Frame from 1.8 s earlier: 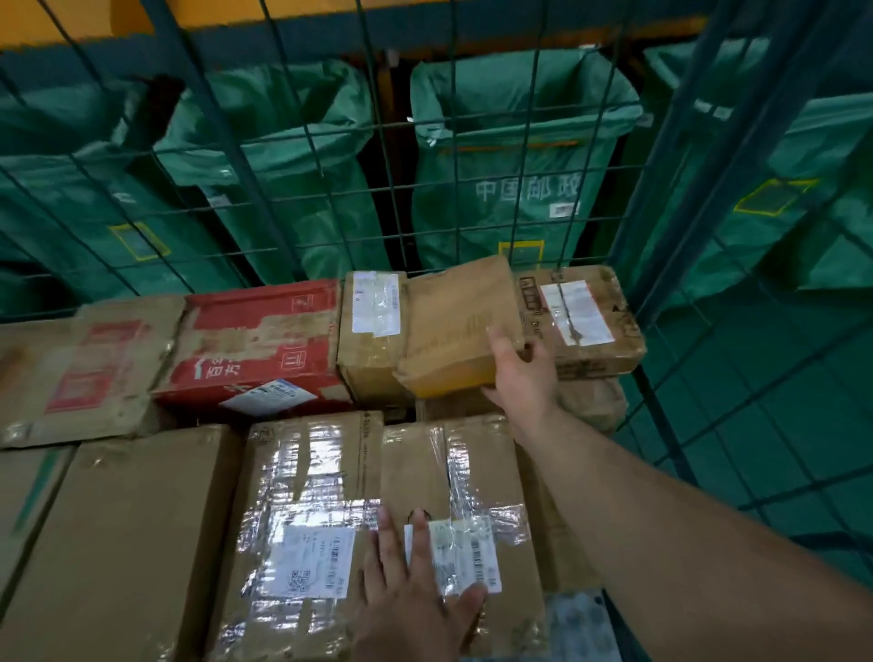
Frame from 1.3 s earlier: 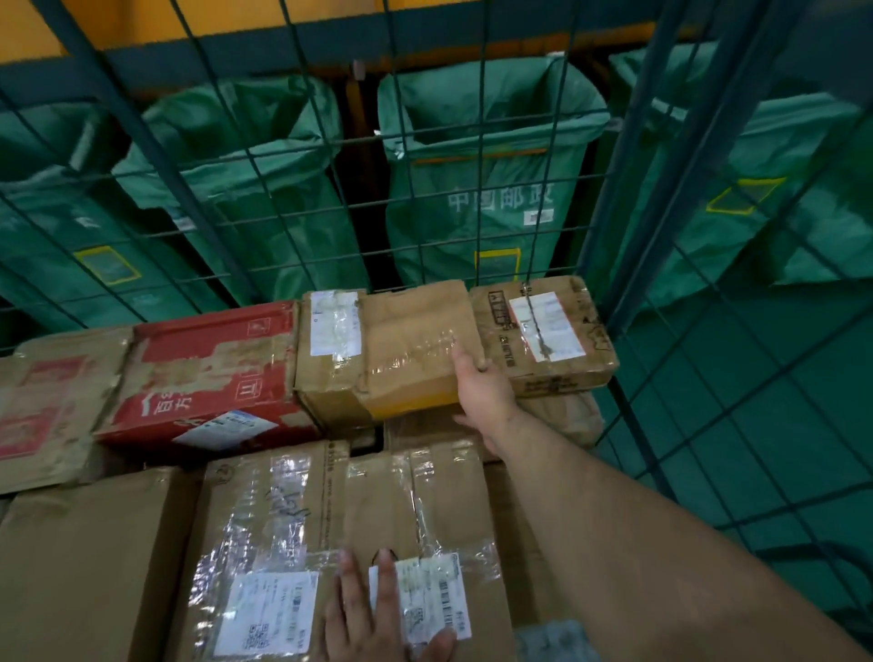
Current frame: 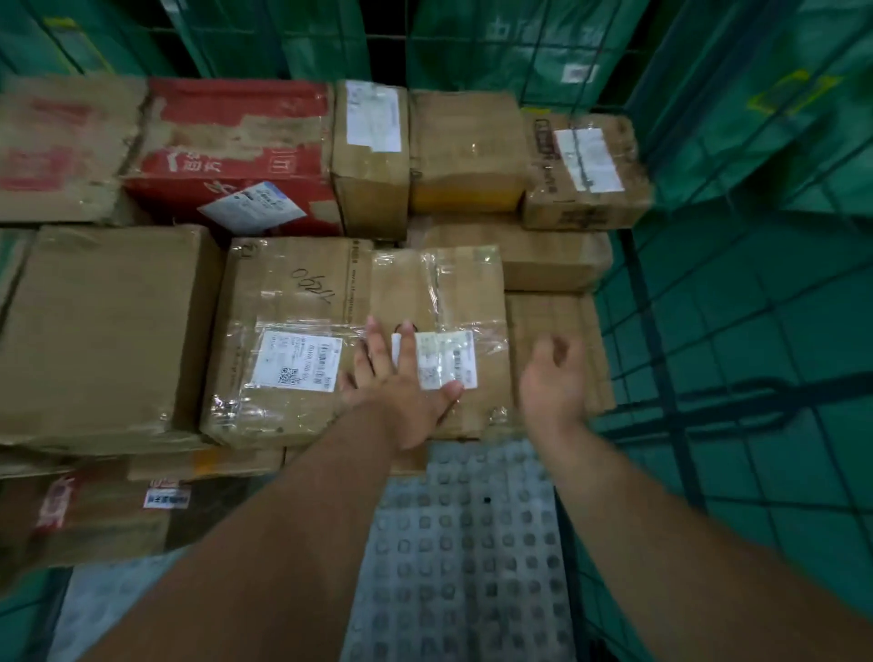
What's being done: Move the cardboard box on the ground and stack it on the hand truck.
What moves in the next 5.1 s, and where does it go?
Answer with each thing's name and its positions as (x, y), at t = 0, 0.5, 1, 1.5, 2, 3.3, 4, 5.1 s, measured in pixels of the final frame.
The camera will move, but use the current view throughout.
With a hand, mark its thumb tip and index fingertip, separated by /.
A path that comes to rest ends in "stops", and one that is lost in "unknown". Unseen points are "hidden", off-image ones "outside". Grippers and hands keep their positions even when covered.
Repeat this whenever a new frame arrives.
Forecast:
left hand: (461, 379)/(403, 320) (407, 636)/(394, 612) outside unknown
right hand: (544, 336)/(540, 338) outside outside unknown

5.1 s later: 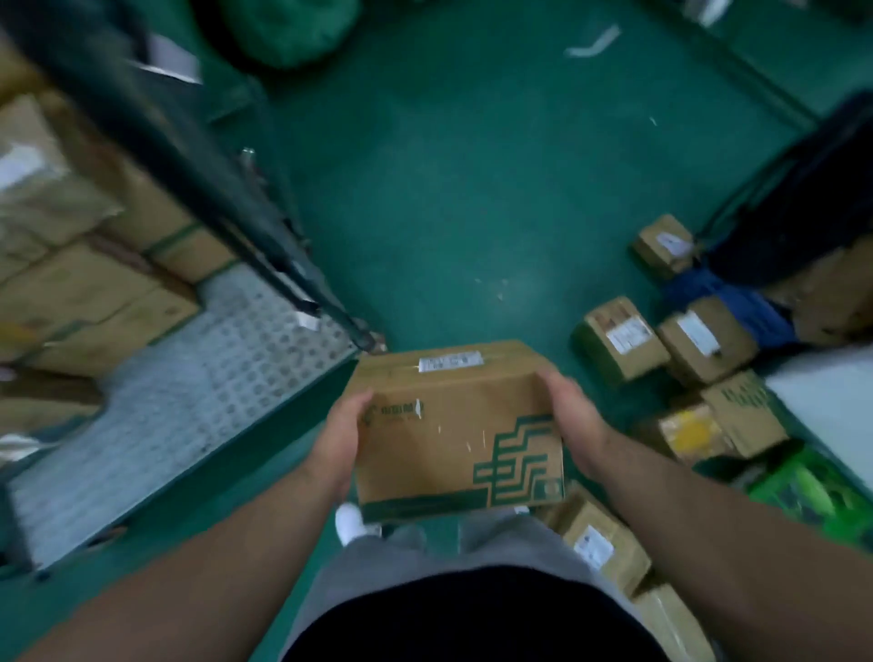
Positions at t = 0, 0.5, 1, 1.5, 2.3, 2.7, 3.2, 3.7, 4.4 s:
green-printed cardboard box with white label: (458, 430) (146, 506) (119, 435) (206, 294) (217, 262) (215, 262) (215, 262) hidden hidden
left hand: (373, 390)/(391, 401) outside/(24, 549) (5, 481)/(38, 482) (157, 338)/(169, 335) (195, 315)/(200, 310) (178, 318)/(180, 325) (133, 390)/(115, 393) (243, 503)/(236, 505) outside
right hand: (539, 364)/(532, 382) (180, 410)/(227, 410) (177, 365)/(190, 367) (261, 297)/(269, 294) (269, 260)/(286, 258) (235, 298)/(246, 310) (182, 387)/(178, 398) outside/(227, 658) outside

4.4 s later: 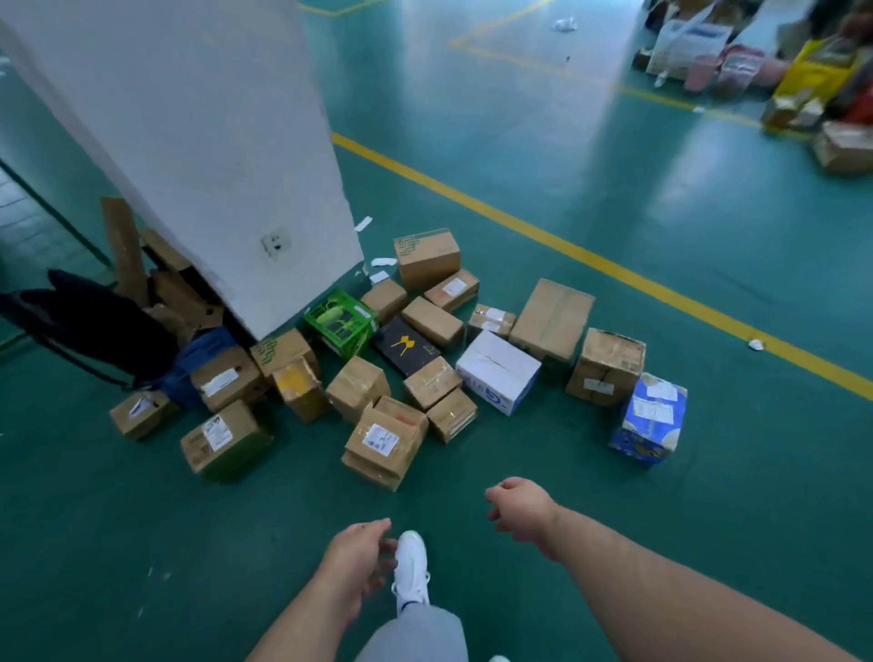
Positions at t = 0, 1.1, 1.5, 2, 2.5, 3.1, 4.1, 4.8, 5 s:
green-printed cardboard postal box: (427, 258) (427, 258) (427, 258) (427, 258) (427, 258) (427, 258) (419, 239) (449, 224) (450, 239)
left hand: (386, 527)/(392, 537) (589, 299)/(586, 310) (555, 274)/(556, 283) (528, 209)/(528, 218) (477, 184)/(481, 186) (441, 191)/(444, 198) (422, 238)/(419, 241) (464, 217)/(443, 221) (479, 225)/(452, 238)
right hand: (495, 493)/(490, 503) (664, 336)/(660, 341) (622, 294)/(617, 305) (599, 230)/(599, 237) (528, 184)/(531, 189) (493, 185)/(495, 192) (455, 224)/(450, 224) (491, 189)/(477, 190) (491, 195)/(472, 198)

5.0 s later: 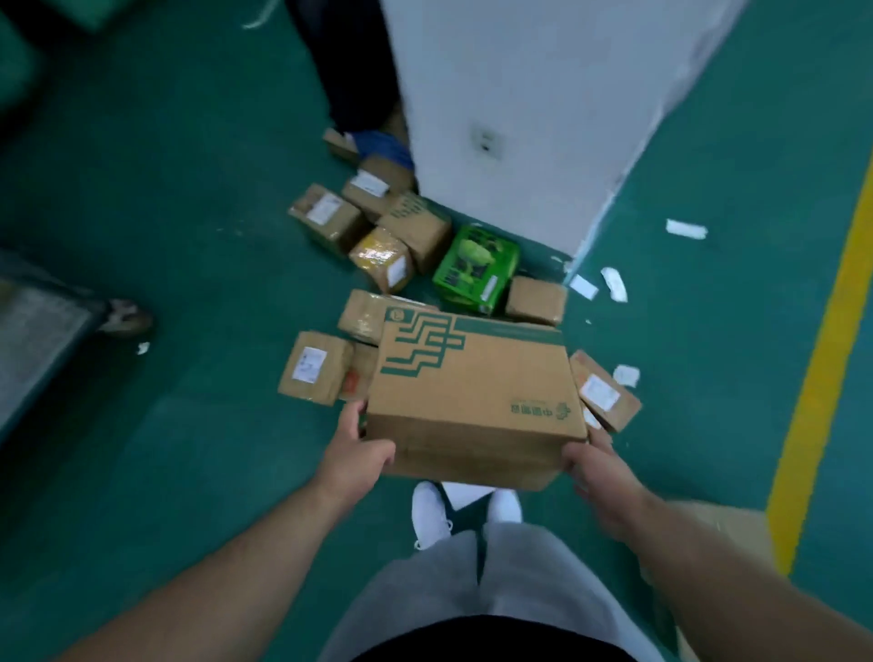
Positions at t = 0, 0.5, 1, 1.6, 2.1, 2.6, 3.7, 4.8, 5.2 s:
green-printed cardboard postal box: (475, 396) (191, 501) outside outside outside outside outside outside outside
left hand: (392, 459)/(382, 409) outside/(78, 619) outside outside outside outside outside outside outside
right hand: (564, 465)/(554, 423) (281, 476)/(258, 443) outside outside outside outside outside outside outside

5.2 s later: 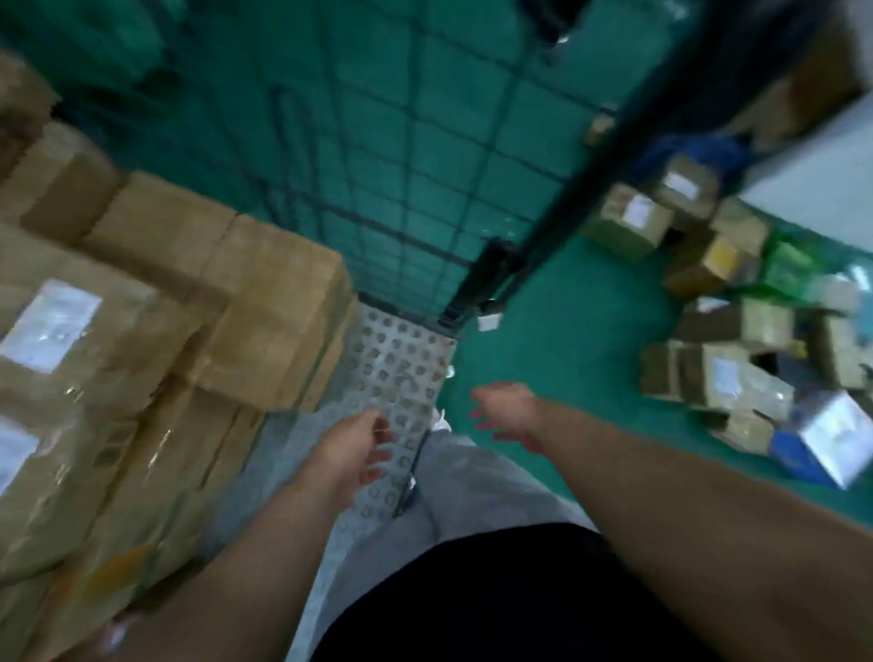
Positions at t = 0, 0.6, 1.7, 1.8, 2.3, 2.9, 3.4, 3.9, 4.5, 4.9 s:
white and blue milk carton box: (825, 437) (825, 437) (825, 437) (825, 437) (825, 437) (825, 437) (825, 437) (830, 436) outside outside
left hand: (382, 413)/(396, 429) (709, 554)/(689, 564) outside outside outside outside outside (816, 444)/(808, 441) outside outside
right hand: (477, 399)/(473, 400) outside/(796, 659) outside outside outside outside outside (853, 488)/(842, 492) outside outside

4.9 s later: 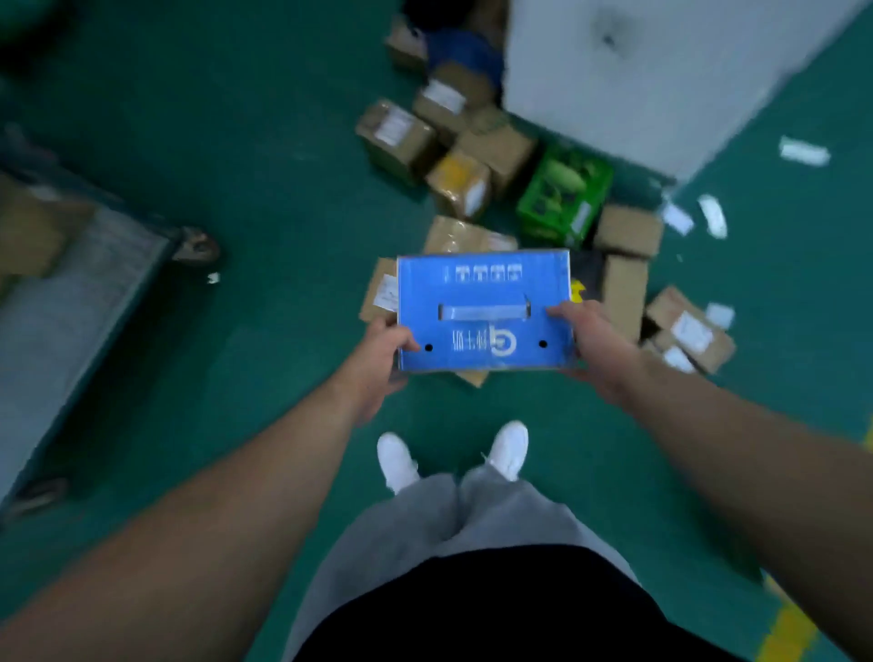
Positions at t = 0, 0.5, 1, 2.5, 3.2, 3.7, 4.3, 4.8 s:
white and blue milk carton box: (484, 310) (171, 415) (10, 460) outside outside stops
left hand: (413, 350)/(417, 324) outside outside outside outside outside outside outside
right hand: (550, 310)/(555, 317) (83, 501)/(69, 394) outside outside outside outside outside outside

